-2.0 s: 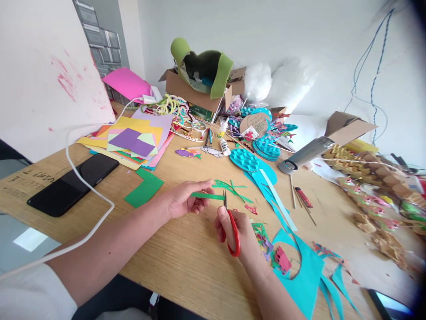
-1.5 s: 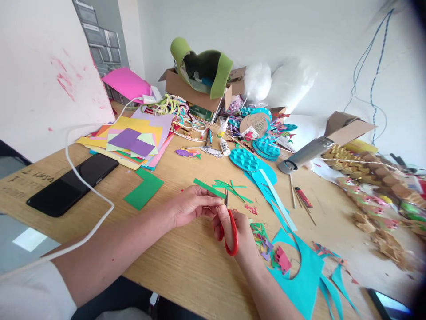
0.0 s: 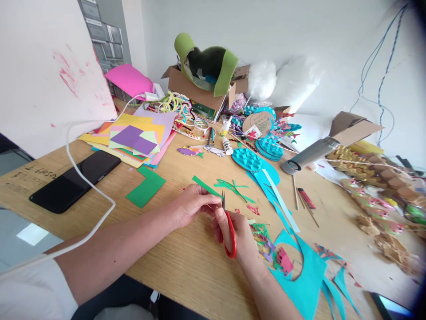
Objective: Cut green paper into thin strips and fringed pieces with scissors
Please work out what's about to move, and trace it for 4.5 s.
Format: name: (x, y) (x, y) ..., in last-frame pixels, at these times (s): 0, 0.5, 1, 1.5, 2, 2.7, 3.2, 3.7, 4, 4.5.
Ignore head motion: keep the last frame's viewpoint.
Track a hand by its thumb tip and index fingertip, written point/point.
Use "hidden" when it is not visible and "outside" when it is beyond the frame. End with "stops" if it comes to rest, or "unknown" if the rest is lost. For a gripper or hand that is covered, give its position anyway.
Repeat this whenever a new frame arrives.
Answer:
green paper strip: (207, 188) (210, 185) (212, 184) (212, 184) (212, 185) (215, 184) (217, 185) (217, 184) (219, 185) (223, 184)

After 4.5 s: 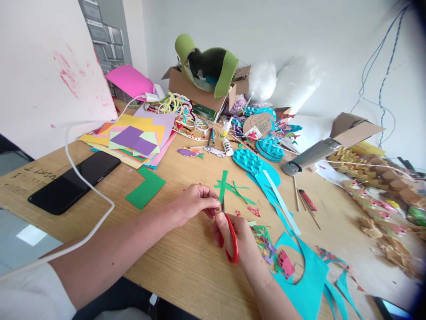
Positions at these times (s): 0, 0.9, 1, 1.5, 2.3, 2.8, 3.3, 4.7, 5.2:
green paper strip: (223, 186) (226, 187) (230, 190) (231, 189) (235, 193) (237, 198) (240, 201) (236, 194) (236, 194)
right hand: (211, 216)/(209, 233) (210, 217)/(210, 233) (210, 217)/(210, 234) (211, 218)/(217, 239) (210, 218)/(220, 240) (211, 218)/(221, 239) (211, 217)/(221, 238) (212, 216)/(213, 237) (212, 216)/(215, 238)

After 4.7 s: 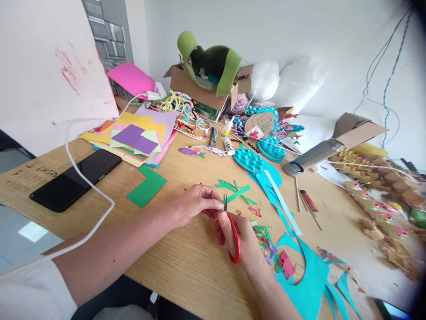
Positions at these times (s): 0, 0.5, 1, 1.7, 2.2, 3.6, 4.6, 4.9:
green paper strip: (238, 194) (237, 194) (237, 194) (241, 201) (241, 202) (243, 205) (245, 215) (244, 217)
right hand: (214, 215)/(214, 237) (213, 216)/(216, 238) (212, 217)/(223, 238) (212, 217)/(221, 240) (212, 217)/(221, 241) (212, 217)/(225, 238) stops

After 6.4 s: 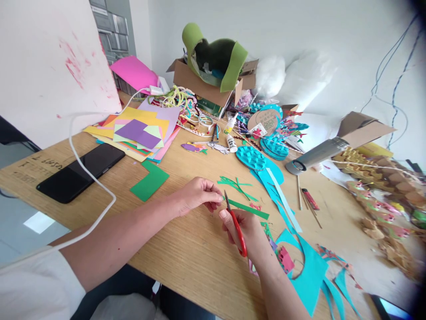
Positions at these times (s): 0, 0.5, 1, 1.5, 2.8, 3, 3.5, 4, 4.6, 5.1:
red-handled scissors: (236, 223) (242, 222) (230, 225) (224, 229) (234, 224) stops
green paper strip: (249, 210) (257, 208) (244, 210) (222, 175) (210, 184) stops
left hand: (225, 200)/(222, 200) (205, 191)/(203, 196) (220, 187)/(221, 179) (223, 188)/(222, 189) (226, 197)/(223, 199) (225, 197)/(224, 198) (226, 199)/(224, 199) stops
right hand: (216, 210)/(225, 232) (225, 203)/(230, 227) (216, 212)/(227, 228) (210, 218)/(228, 234) (214, 211)/(229, 233) stops

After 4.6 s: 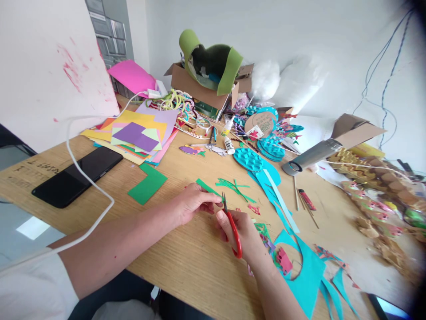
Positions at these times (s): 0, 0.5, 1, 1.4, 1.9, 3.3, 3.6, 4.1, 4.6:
green paper strip: (209, 188) (210, 189) (211, 188) (212, 188) (212, 188) (219, 186) (220, 187) (220, 187) (227, 187)

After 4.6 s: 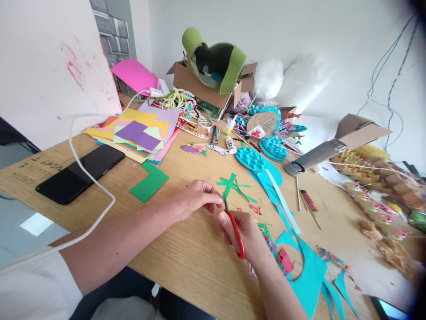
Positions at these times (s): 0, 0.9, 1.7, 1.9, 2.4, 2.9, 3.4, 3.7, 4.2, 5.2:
green paper strip: (229, 187) (231, 189) (238, 192) (239, 194) (243, 199) (242, 201) (243, 207) (243, 209) (241, 215) (240, 217)

